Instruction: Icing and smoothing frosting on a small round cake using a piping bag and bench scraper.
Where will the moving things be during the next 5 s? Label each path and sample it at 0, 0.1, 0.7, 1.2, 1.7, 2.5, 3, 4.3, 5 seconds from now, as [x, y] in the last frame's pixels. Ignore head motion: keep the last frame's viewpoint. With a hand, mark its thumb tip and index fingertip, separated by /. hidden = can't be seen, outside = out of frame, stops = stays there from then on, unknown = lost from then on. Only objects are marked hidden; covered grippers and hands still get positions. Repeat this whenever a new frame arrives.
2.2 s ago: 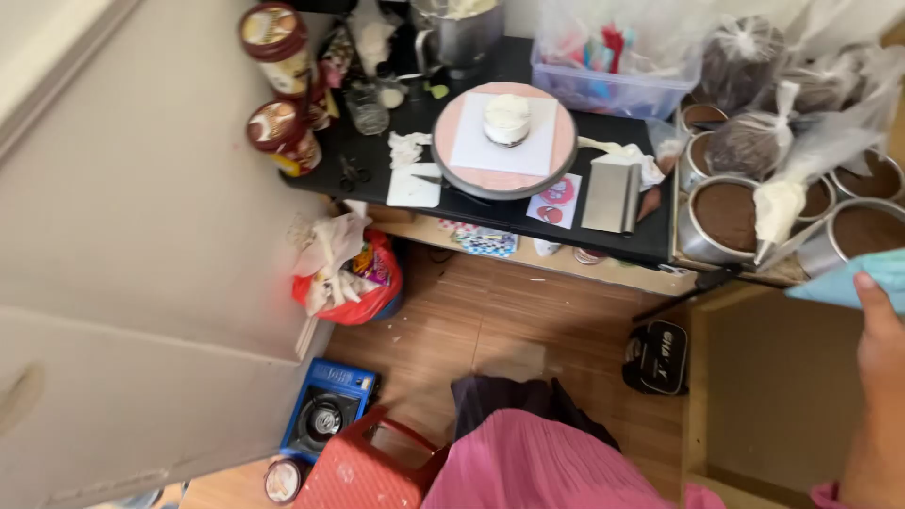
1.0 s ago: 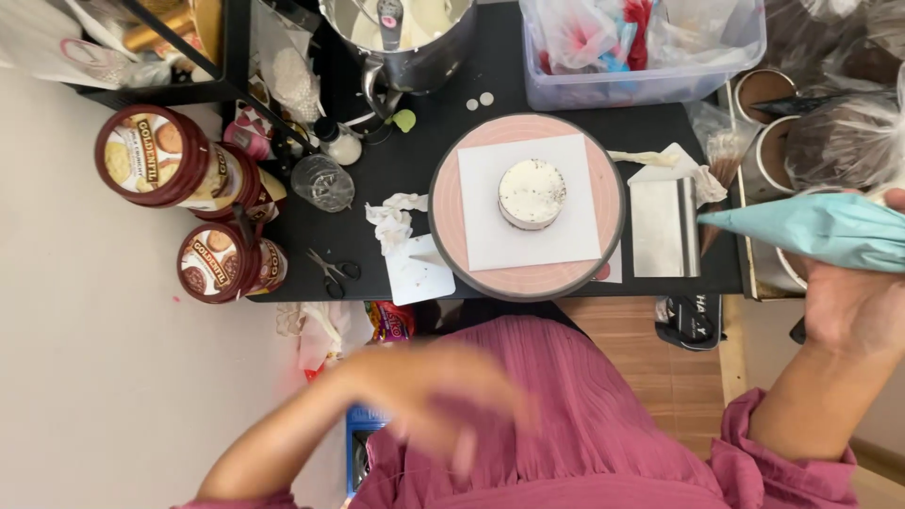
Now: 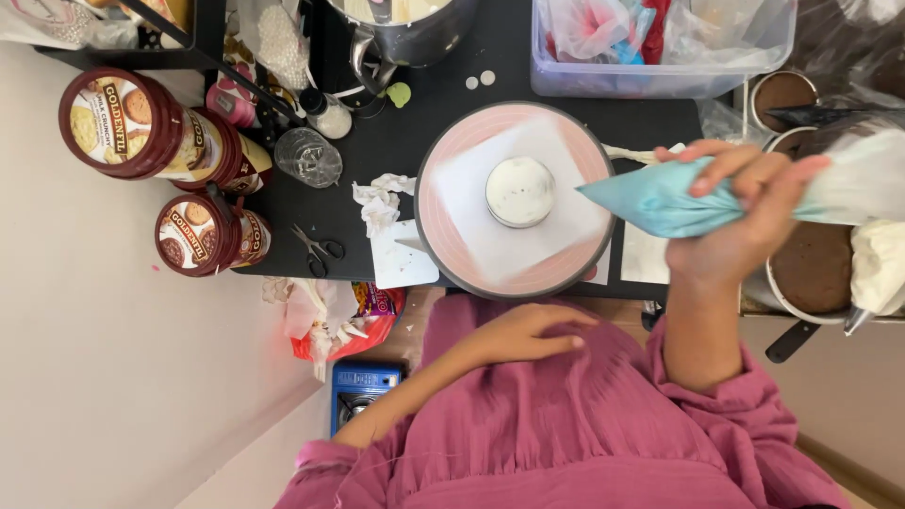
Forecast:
piping bag of blue frosting: [693, 198] [666, 196] [735, 209] [634, 210] [631, 213] [716, 202] [787, 190] [635, 226] [730, 200]
small round cake on white square board: [519, 192] [516, 193] [515, 198] [510, 197] [509, 196] [505, 199] [505, 204] [512, 209] [513, 207]
left hand: [574, 344]/[591, 327] [531, 310]/[539, 297] [488, 293]/[457, 285] [480, 278]/[445, 227] [481, 277]/[443, 228] [493, 295]/[475, 283] [497, 284]/[483, 265] [493, 290]/[449, 234] [578, 332]/[559, 298]
right hand: [825, 174]/[747, 203] [790, 166]/[720, 197] [840, 157]/[787, 196] [630, 151]/[593, 176] [636, 144]/[595, 170] [777, 122]/[754, 175] [865, 153]/[859, 154] [637, 162]/[601, 192] [804, 135]/[762, 191]

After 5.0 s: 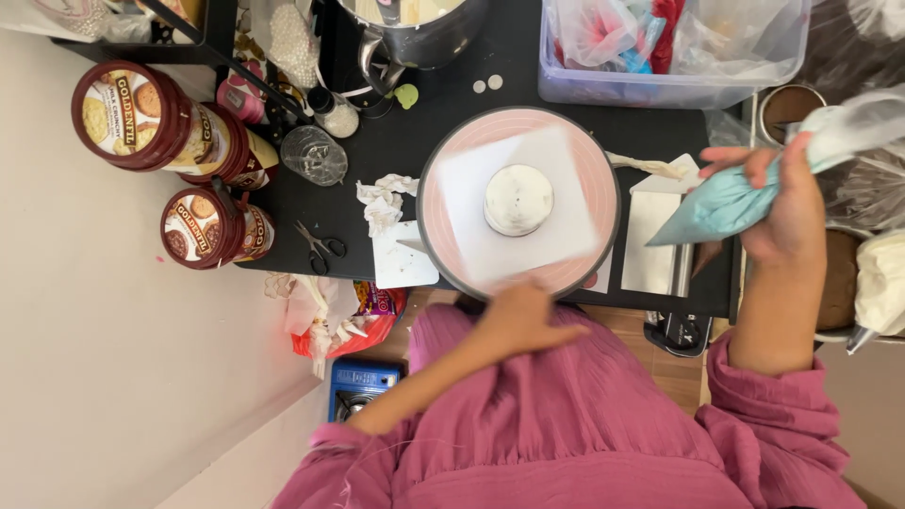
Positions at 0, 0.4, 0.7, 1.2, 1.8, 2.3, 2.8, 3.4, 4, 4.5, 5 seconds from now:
piping bag of blue frosting: [735, 199] [770, 222] [726, 227] [646, 231] [636, 227] [632, 226] [761, 201] [663, 212] [623, 204] [710, 185] [654, 207]
left hand: [577, 327]/[560, 293] [541, 306]/[550, 297] [443, 257]/[437, 248] [470, 272]/[430, 238] [493, 286]/[453, 224] [485, 274]/[442, 222] [633, 362]/[646, 337] [631, 208]/[621, 180] [584, 243]/[607, 228] [439, 207]/[411, 190] [460, 254]/[405, 232]
right hand: [813, 136]/[768, 192] [897, 163]/[836, 219] [792, 152]/[762, 213] [637, 167]/[614, 200] [628, 168]/[595, 185] [627, 163]/[594, 182] [842, 131]/[798, 182] [780, 159]/[717, 224] [707, 170]/[579, 159] [801, 124]/[745, 138] [653, 154]/[624, 171]

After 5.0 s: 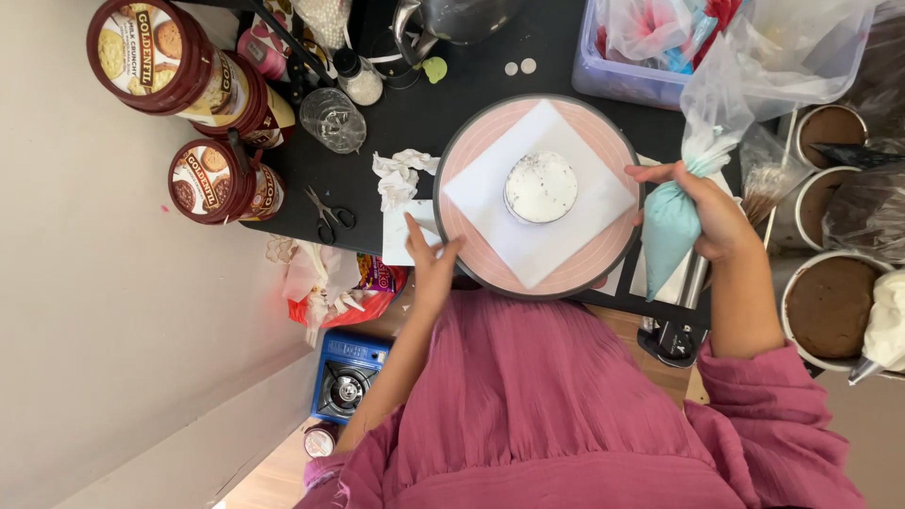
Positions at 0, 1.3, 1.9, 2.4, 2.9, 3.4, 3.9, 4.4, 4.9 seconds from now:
piping bag of blue frosting: [672, 218] [658, 236] [743, 229] [760, 242] [735, 240] [667, 233] [653, 233] [687, 232] [811, 225]
left hand: [467, 242]/[413, 213] [492, 269]/[471, 208] [561, 312]/[528, 308] [467, 257]/[463, 237] [443, 231]/[431, 216] [472, 239]/[438, 206] [470, 241]/[467, 209] [467, 244]/[466, 223] [592, 343]/[608, 334]
right hand: [678, 164]/[646, 178] [664, 180]/[626, 197] [795, 170]/[756, 190] [818, 183]/[773, 202] [784, 183]/[742, 202] [672, 180]/[651, 203] [657, 176]/[637, 202] [710, 175]/[686, 199] outside/[895, 196]

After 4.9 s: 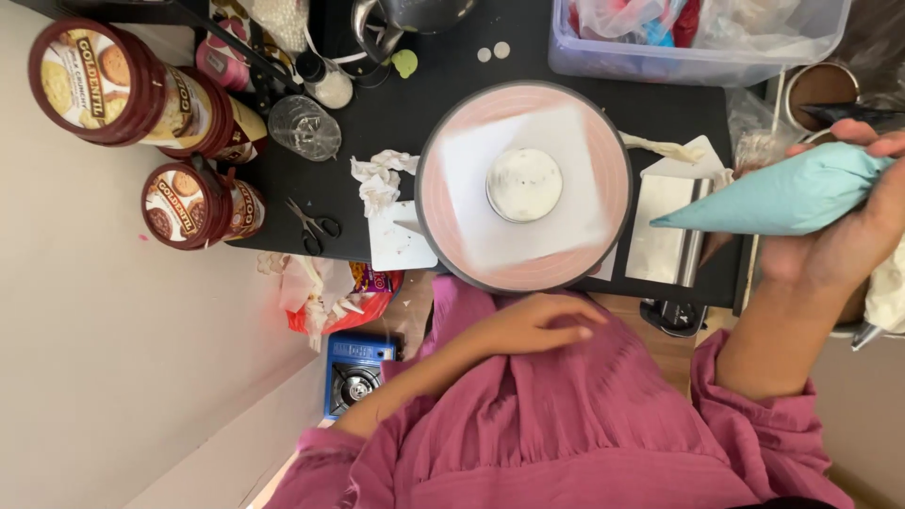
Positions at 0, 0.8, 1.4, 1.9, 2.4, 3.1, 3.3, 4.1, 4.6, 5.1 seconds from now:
piping bag of blue frosting: [792, 194] [644, 190] [636, 204] [662, 202] [744, 174] [589, 140] [583, 138] [638, 204] [639, 204] [700, 193]
left hand: [585, 333]/[600, 322] [479, 269]/[442, 239] [493, 260]/[453, 201] [465, 245]/[446, 214] [573, 328]/[587, 315] [434, 249]/[412, 227] [442, 248]/[425, 226] [466, 236]/[455, 204] [467, 240]/[455, 207] [573, 317]/[581, 293]
right hand: outside/[875, 155] [647, 133]/[625, 151] [633, 145]/[609, 159] [666, 142]/[638, 159] [836, 120]/[792, 139] [638, 88]/[611, 122] [626, 85]/[603, 115] [636, 143]/[639, 170] [639, 147]/[641, 175] [729, 122]/[717, 155]

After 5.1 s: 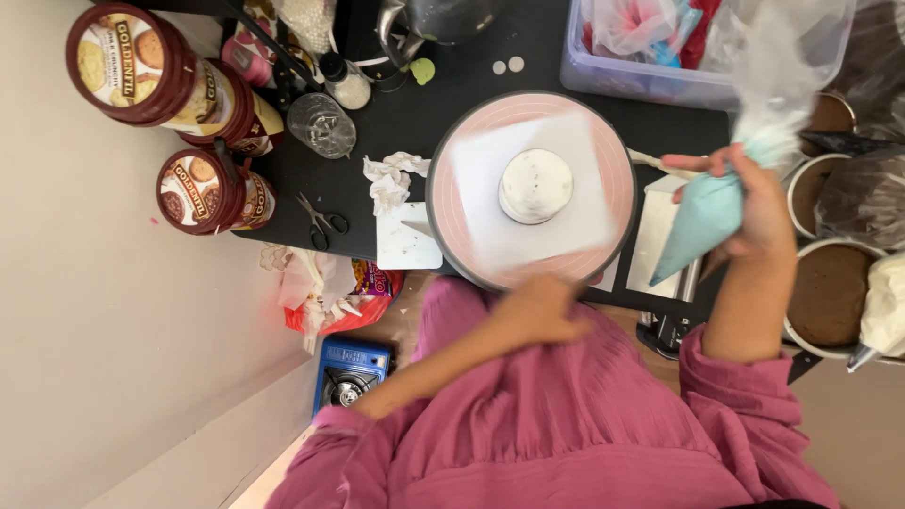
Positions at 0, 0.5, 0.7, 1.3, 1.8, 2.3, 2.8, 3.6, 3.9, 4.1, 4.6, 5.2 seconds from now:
piping bag of blue frosting: [708, 211] [745, 202] [703, 191] [575, 140] [564, 139] [572, 149] [578, 160] [581, 168] [585, 172] [588, 174] [591, 177] [707, 151]
left hand: [577, 324]/[586, 301] [475, 262]/[479, 250] [431, 254]/[421, 236] [429, 265]/[419, 246] [421, 266]/[412, 246] [424, 261]/[417, 243] [428, 263]/[422, 244] [432, 264]/[426, 246] [435, 257]/[425, 245] [436, 256]/[427, 244] [441, 255]/[428, 241] [487, 284]/[478, 272]
right hand: [740, 144]/[727, 175] [816, 141]/[786, 169] [772, 129]/[743, 158] [614, 86]/[596, 104] [592, 83]/[575, 106] [605, 89]/[585, 118] [613, 98]/[598, 117] [617, 108]/[602, 122] [629, 104]/[601, 137] [634, 104]/[604, 139] [639, 108]/[609, 141] [796, 122]/[772, 105]

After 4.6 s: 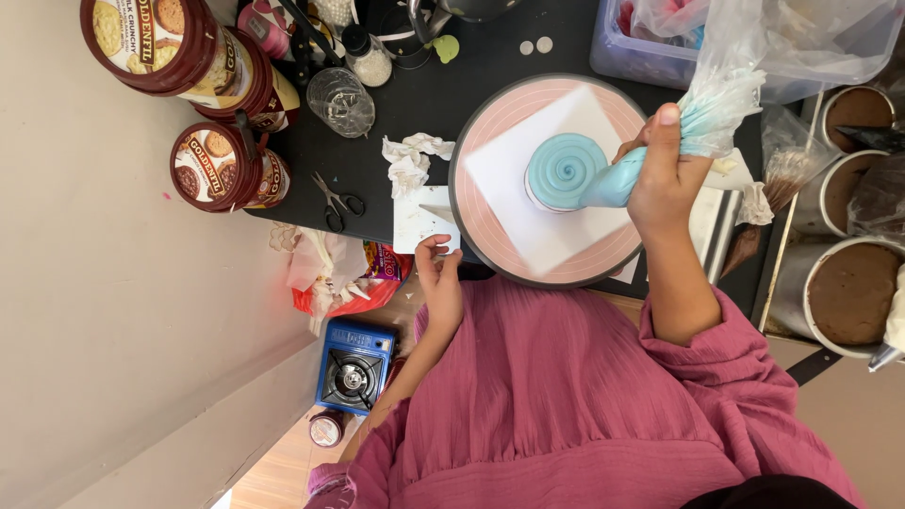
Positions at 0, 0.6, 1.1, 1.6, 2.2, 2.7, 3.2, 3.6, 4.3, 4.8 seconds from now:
piping bag of blue frosting: [624, 175] [746, 152] [699, 220] [662, 216] stops
pink cake turntable: [553, 180] [564, 183] [572, 186] [568, 188] stops
left hand: [458, 249]/[446, 234] [504, 280]/[495, 267] [560, 316]/[567, 301] [572, 316]/[577, 301] [493, 274]/[498, 255] [499, 276]/[503, 263] [489, 270]/[488, 251] [498, 291]/[502, 268] [499, 281]/[495, 257] [509, 298]/[512, 279]
right hand: [681, 105]/[645, 139] [846, 125]/[821, 107] [793, 191]/[761, 201] [728, 179]/[710, 204] [727, 177]/[706, 206] [731, 178]/[715, 208] [728, 176]/[712, 209] [731, 179]/[713, 214] stops

